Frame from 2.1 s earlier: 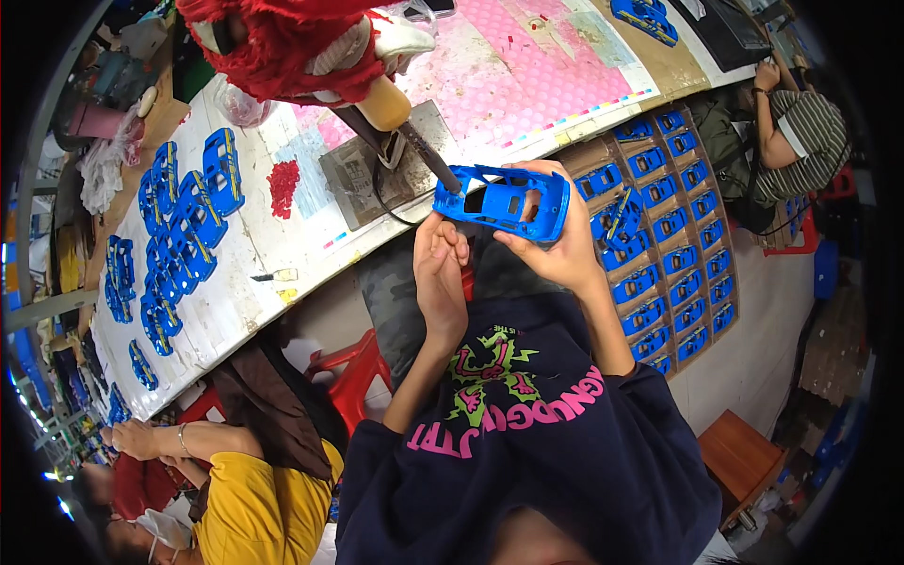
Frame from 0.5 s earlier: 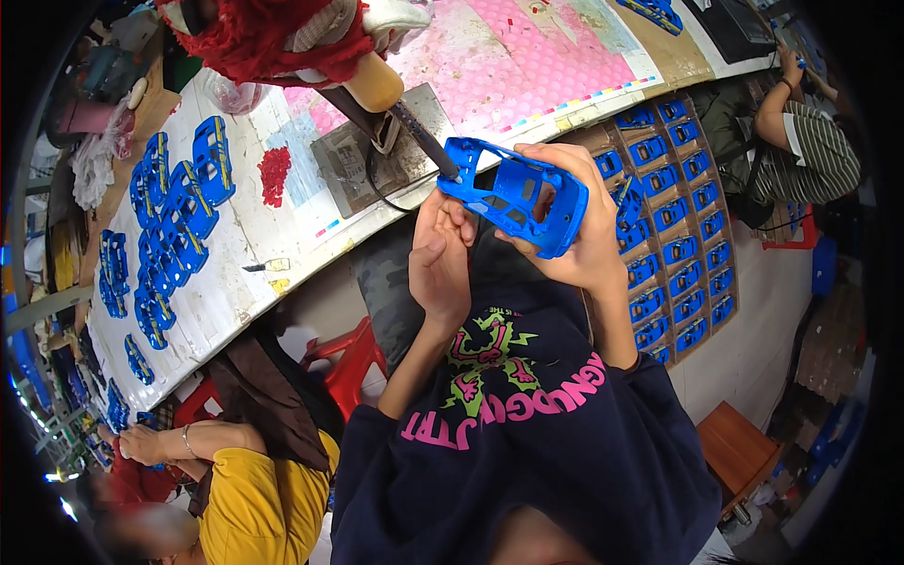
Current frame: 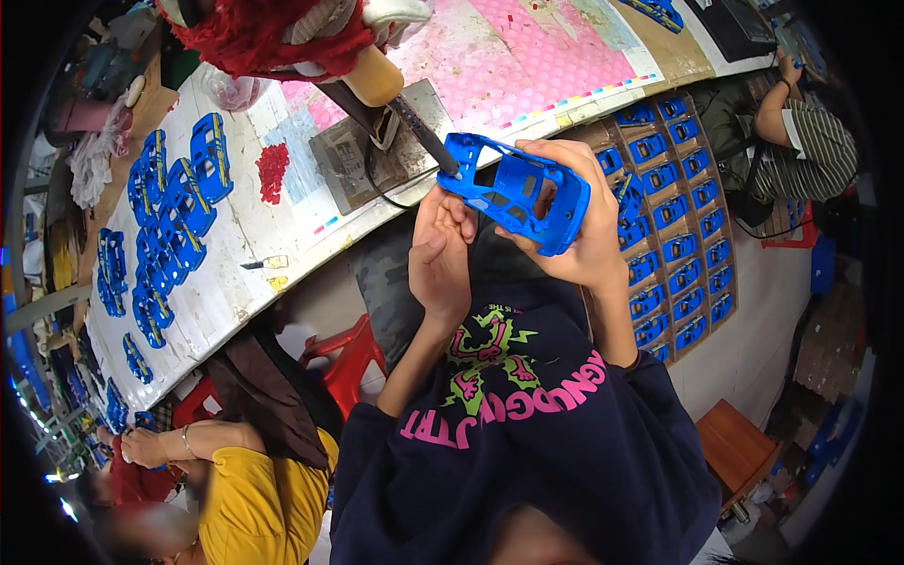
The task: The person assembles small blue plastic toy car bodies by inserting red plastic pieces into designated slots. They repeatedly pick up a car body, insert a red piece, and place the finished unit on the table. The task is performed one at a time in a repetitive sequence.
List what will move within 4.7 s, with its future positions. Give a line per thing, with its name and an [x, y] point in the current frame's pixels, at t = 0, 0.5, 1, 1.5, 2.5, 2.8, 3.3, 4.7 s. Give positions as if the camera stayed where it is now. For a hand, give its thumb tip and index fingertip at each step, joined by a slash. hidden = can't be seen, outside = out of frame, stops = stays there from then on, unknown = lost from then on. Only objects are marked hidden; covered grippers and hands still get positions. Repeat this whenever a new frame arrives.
blue toy car body: [514, 191] [514, 193] [535, 222] [348, 275] [176, 117] [172, 139] stops
blue toy car body: [651, 10] [651, 10] [651, 10] [651, 10] [651, 10] [651, 10] [651, 10] [585, 341]
left hand: [435, 235]/[451, 173] [438, 234]/[454, 174] [490, 243]/[486, 233] [321, 304]/[321, 269] [196, 115]/[190, 108] [265, 150]/[255, 154] [248, 154]/[245, 158] [500, 372]/[502, 351]
right hand: [503, 228]/[531, 151] [504, 229]/[532, 153] [538, 244]/[562, 202] [469, 340]/[458, 298] [484, 291]/[484, 276] unknown

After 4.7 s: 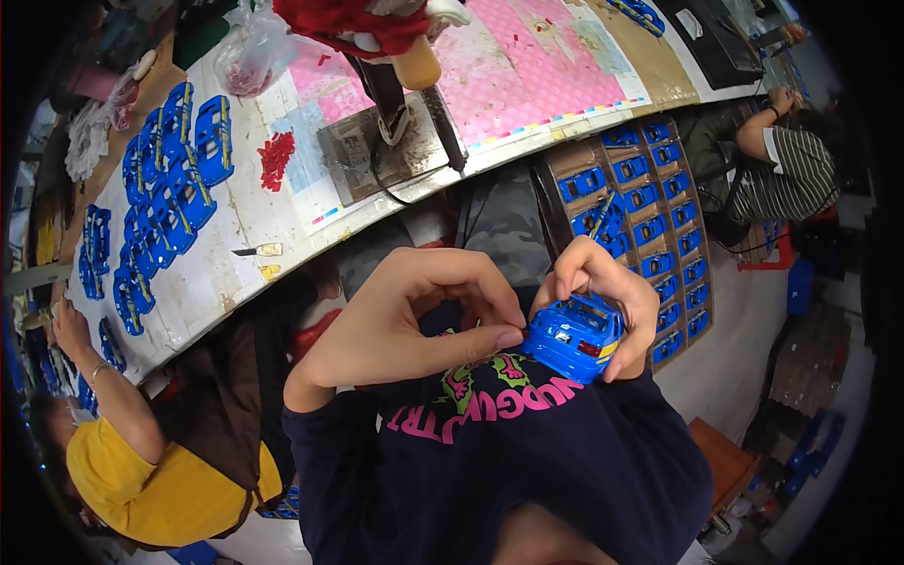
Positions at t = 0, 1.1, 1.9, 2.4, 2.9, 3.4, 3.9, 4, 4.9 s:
blue toy car body: [573, 339] [584, 376] [579, 357] [570, 353] [576, 348] [587, 350] [581, 360] [584, 361] [524, 306]
small red plastic piece: hidden [564, 385] [568, 359] [562, 353] [569, 344] [577, 348] [566, 363] [567, 365] hidden
left hand: [507, 350]/[509, 328] [548, 409]/[569, 341] [571, 385]/[601, 386] [570, 374]/[596, 390] [578, 376]/[591, 392] [503, 317]/[520, 293] [559, 390]/[569, 372] [556, 387]/[570, 370] [489, 298]/[478, 267]
right hand: [611, 387]/[560, 289] [619, 401]/[573, 334] [635, 389]/[578, 309] [628, 380]/[580, 305] [636, 383]/[578, 299] [638, 385]/[584, 300] [629, 393]/[567, 314] [631, 392]/[567, 314] [568, 285]/[501, 266]

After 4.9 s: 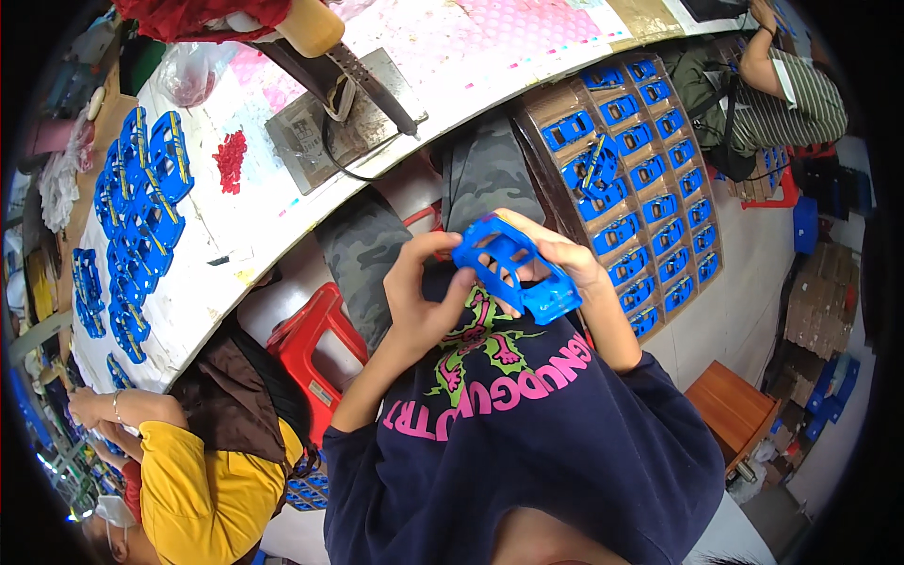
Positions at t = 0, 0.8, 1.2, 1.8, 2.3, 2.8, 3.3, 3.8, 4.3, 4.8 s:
blue toy car body: [516, 270] [466, 140] [474, 139] [474, 143] [474, 143] [476, 147] [475, 148] [476, 149] [476, 161] [386, 266]
left hand: [471, 269]/[453, 237] [393, 198]/[406, 172] [381, 186]/[407, 146] [378, 183]/[411, 136] [378, 176]/[411, 131] [379, 175]/[413, 132] [378, 178]/[414, 134] [379, 175]/[414, 133] [410, 190]/[428, 160] [399, 280]/[391, 245]
right hand: [557, 246]/[482, 232] [464, 181]/[479, 122] [451, 183]/[475, 101] [449, 187]/[470, 95] [453, 178]/[476, 93] unknown

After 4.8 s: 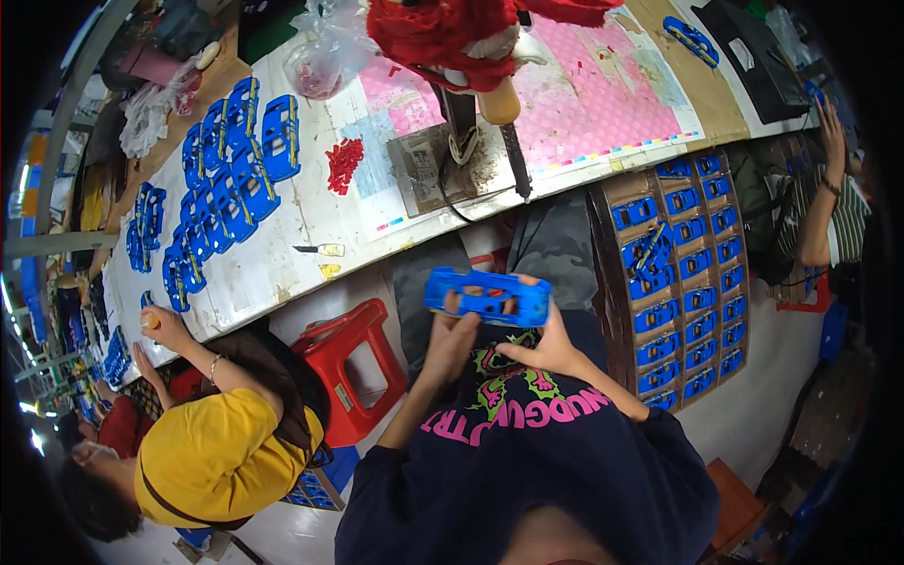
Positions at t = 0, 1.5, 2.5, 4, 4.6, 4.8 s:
blue toy car body: [487, 298] [219, 120] stops
blue toy car body: [691, 40] [691, 40] [698, 59] [626, 396] [621, 410] [620, 417]
small red plastic piece: hidden hidden hidden [576, 398] [585, 409] [586, 420]
left hand: [469, 313]/[467, 280] [221, 110]/[218, 109] [336, 142]/[334, 141] [559, 399]/[569, 389] [555, 414]/[576, 405] [553, 422]/[579, 414]
right hand: [500, 348]/[513, 290] [510, 313]/[507, 298] [704, 69]/[715, 74] [663, 443]/[589, 392] [648, 461]/[603, 406] [645, 463]/[602, 410]

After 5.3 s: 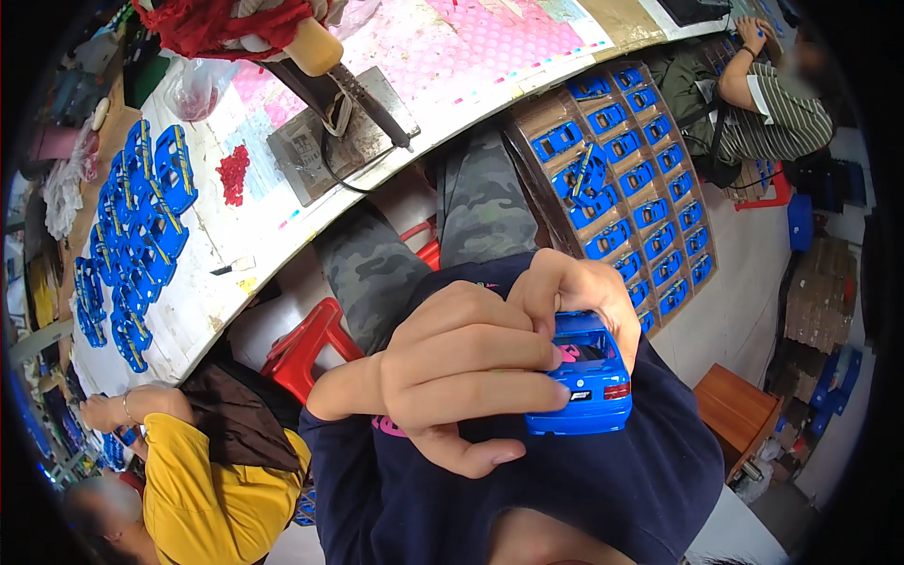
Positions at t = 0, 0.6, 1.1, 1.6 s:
blue toy car body: [579, 374] [575, 343] [464, 201] [457, 148]
left hand: [523, 428]/[554, 383] [533, 367]/[539, 344] [419, 227]/[412, 228] [414, 211]/[409, 185]
right hand: [620, 404]/[538, 330] [626, 381]/[531, 304] [539, 214]/[482, 174] [462, 175]/[480, 122]

